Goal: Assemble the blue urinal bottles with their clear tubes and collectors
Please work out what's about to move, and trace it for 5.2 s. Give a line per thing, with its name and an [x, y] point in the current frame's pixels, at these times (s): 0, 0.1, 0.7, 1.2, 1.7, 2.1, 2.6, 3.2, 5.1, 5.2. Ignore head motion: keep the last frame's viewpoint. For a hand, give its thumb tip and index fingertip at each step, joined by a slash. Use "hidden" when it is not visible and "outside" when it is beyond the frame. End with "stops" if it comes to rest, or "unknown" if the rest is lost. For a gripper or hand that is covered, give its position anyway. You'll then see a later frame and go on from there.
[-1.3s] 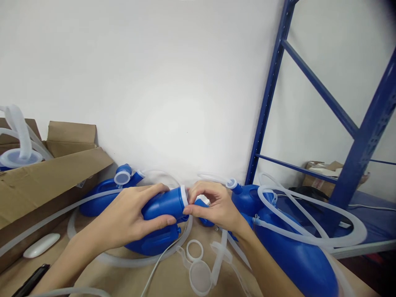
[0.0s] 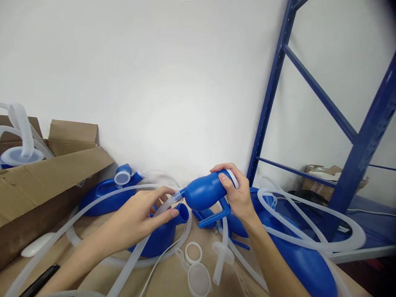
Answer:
blue collector cup with handle: [206, 191] [204, 191] [202, 196] [203, 200] [204, 198] [203, 198] [208, 191] [178, 210] [153, 184] [151, 183]
clear corrugated tube: [137, 250] [129, 259] [121, 266] [133, 253] [122, 268] [110, 285] [169, 290] stops
left hand: [178, 208]/[177, 198] [178, 201]/[176, 197] [171, 202]/[169, 210] [170, 222]/[163, 233] [182, 203]/[183, 194] [184, 202]/[169, 216] [177, 243]/[181, 208] [172, 229]/[183, 188] [156, 184]/[149, 178] [155, 184]/[148, 180]
right hand: [219, 172]/[214, 172] [218, 172]/[213, 172] [218, 179]/[214, 176] [220, 183]/[218, 180] [217, 184]/[214, 180] [220, 181]/[215, 180] [222, 173]/[218, 171] [189, 208]/[189, 183] [196, 276]/[182, 248] [198, 270]/[185, 248]

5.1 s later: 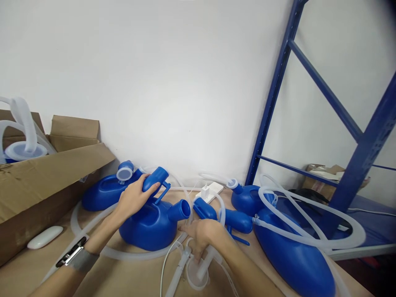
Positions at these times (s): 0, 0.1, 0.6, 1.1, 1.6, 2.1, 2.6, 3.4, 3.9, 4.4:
white plastic ring: [197, 248] [197, 248] [197, 248] [197, 263] [193, 263] [188, 264] [181, 203] stops
left hand: [158, 181]/[151, 174] [157, 180]/[150, 177] [154, 179]/[148, 178] [155, 179]/[144, 171] [159, 183]/[152, 174] stops
right hand: [197, 270]/[183, 243] [199, 265]/[187, 243] [203, 238]/[197, 241] [192, 272]/[187, 233] [188, 293]/[190, 257] [193, 287]/[189, 260] [181, 208]/[175, 191] [172, 211]/[170, 190] [172, 212]/[172, 192] [168, 212]/[170, 193]

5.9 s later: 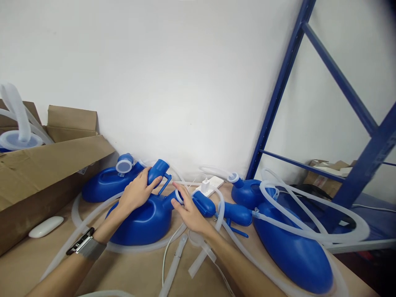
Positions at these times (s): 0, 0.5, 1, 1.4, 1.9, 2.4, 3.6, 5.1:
blue collector cup with handle: [157, 173] [155, 173] [151, 165] [189, 188] [213, 171] [216, 167] [208, 178] [198, 191]
clear corrugated tube: [171, 272] [171, 272] [171, 272] [171, 272] [171, 272] [174, 268] [154, 181] [159, 190]
left hand: [160, 176]/[152, 168] [158, 176]/[150, 167] [155, 166]/[146, 158] [194, 201]/[183, 175] [195, 241]/[197, 219] [182, 259]/[184, 254] [164, 181]/[164, 177] [165, 192]/[157, 202]
right hand: [172, 200]/[171, 182] [186, 234]/[186, 210] [186, 251]/[183, 237] [195, 190]/[199, 168] [219, 168]/[219, 160] [226, 164]/[230, 169] [219, 173]/[218, 167] [200, 202]/[208, 175]

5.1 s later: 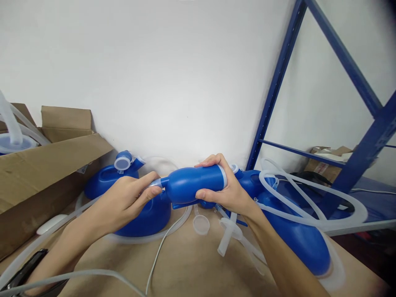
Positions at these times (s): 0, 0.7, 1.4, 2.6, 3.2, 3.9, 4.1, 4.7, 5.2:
blue collector cup with handle: [193, 184] [204, 160] [194, 169] [189, 175] [193, 172] [180, 185] [173, 191] [152, 177] [151, 180]
clear corrugated tube: [152, 185] [88, 184] [90, 195] [100, 202] [105, 202] [79, 150] [78, 153] [62, 155] [63, 188]
clear round cap with tether: [201, 224] [201, 224] [201, 224] [201, 224] [201, 224] [201, 224] [201, 224] [198, 221] [198, 208]
left hand: [160, 187]/[153, 197] [174, 191]/[174, 192] [163, 170]/[168, 174] [169, 175]/[151, 192] [171, 175]/[173, 190] [168, 186]/[161, 164] [166, 191]/[159, 171] [134, 178]/[135, 172] [147, 177]/[139, 176]
right hand: [195, 194]/[203, 168] [214, 154]/[216, 153] [201, 165]/[205, 158] [192, 181]/[200, 164] [195, 180]/[205, 162] [183, 197]/[181, 175] [181, 213]/[175, 178] [206, 251]/[186, 220] [198, 211]/[185, 210]

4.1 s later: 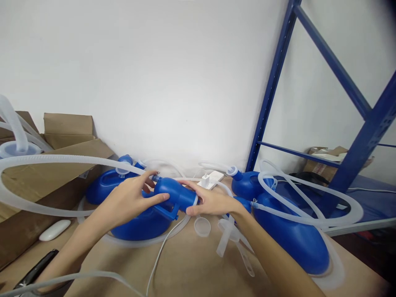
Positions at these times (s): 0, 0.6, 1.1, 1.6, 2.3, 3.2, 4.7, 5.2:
blue collector cup with handle: [174, 194] [153, 180] [152, 184] [155, 168] [178, 176] [179, 183] [165, 169] [162, 169]
clear corrugated tube: [84, 159] [67, 161] [67, 193] [68, 172] [84, 195] [85, 210] [72, 207] [71, 208]
clear round cap with tether: [202, 226] [199, 223] [198, 210] [198, 181] [204, 174] [208, 179] [194, 159] [190, 159]
left hand: [167, 193]/[160, 174] [136, 181]/[136, 176] [148, 180]/[140, 179] [146, 162]/[134, 158] [168, 175]/[161, 163] [175, 198]/[159, 173] [166, 179]/[142, 166] [163, 176]/[136, 165]
right hand: [183, 215]/[175, 181] [208, 253]/[187, 222] [199, 213]/[186, 213] [201, 180]/[195, 175] [205, 166]/[194, 155] [208, 167]/[191, 158] [192, 178]/[198, 187] [187, 185]/[181, 182]

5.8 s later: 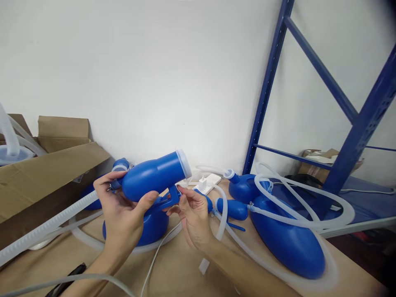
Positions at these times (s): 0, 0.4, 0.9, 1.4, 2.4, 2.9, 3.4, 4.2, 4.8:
blue collector cup with handle: [152, 177] [149, 177] [150, 183] [145, 178] [202, 256] [197, 255] [173, 246] [178, 273] [178, 273]
clear corrugated tube: [53, 223] [47, 222] [41, 228] [52, 173] [100, 223] [100, 223] [49, 268] [50, 251] [50, 251]
clear round cap with tether: [184, 163] [183, 164] [187, 169] [166, 180] [222, 272] [217, 265] [197, 247] [204, 264] [204, 264]
clear lid with spout and strap: [205, 263] [205, 263] [205, 263] [220, 241] [217, 194] [225, 181] [190, 187] [186, 198] [179, 194]
blue urinal bottle: [144, 226] [144, 226] [144, 226] [144, 226] [144, 226] [144, 226] [144, 226] [144, 226] [133, 225]
left hand: [155, 187]/[122, 178] [157, 192]/[119, 180] [162, 201]/[116, 193] [145, 174]/[136, 161] [193, 253]/[193, 227] [184, 258]/[178, 226] [159, 229]/[145, 239] [168, 201]/[177, 190] [167, 197]/[173, 187]
right hand: [180, 194]/[172, 188] [175, 192]/[167, 187] [169, 194]/[169, 191] [218, 248]/[194, 212] [220, 157]/[198, 176] [249, 173]/[226, 163] [190, 185]/[182, 178] [183, 190]/[174, 183] [179, 204]/[175, 184]

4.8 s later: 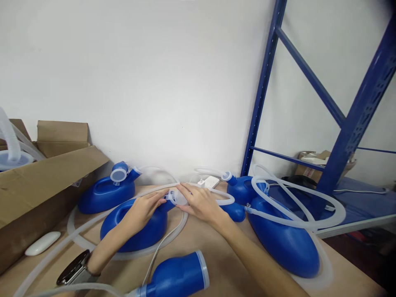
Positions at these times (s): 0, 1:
clear lid with spout and strap: [178, 196] [170, 201]
left hand: [166, 199]/[173, 189] [159, 206]/[168, 198]
right hand: [178, 206]/[175, 186] [161, 214]/[169, 191]

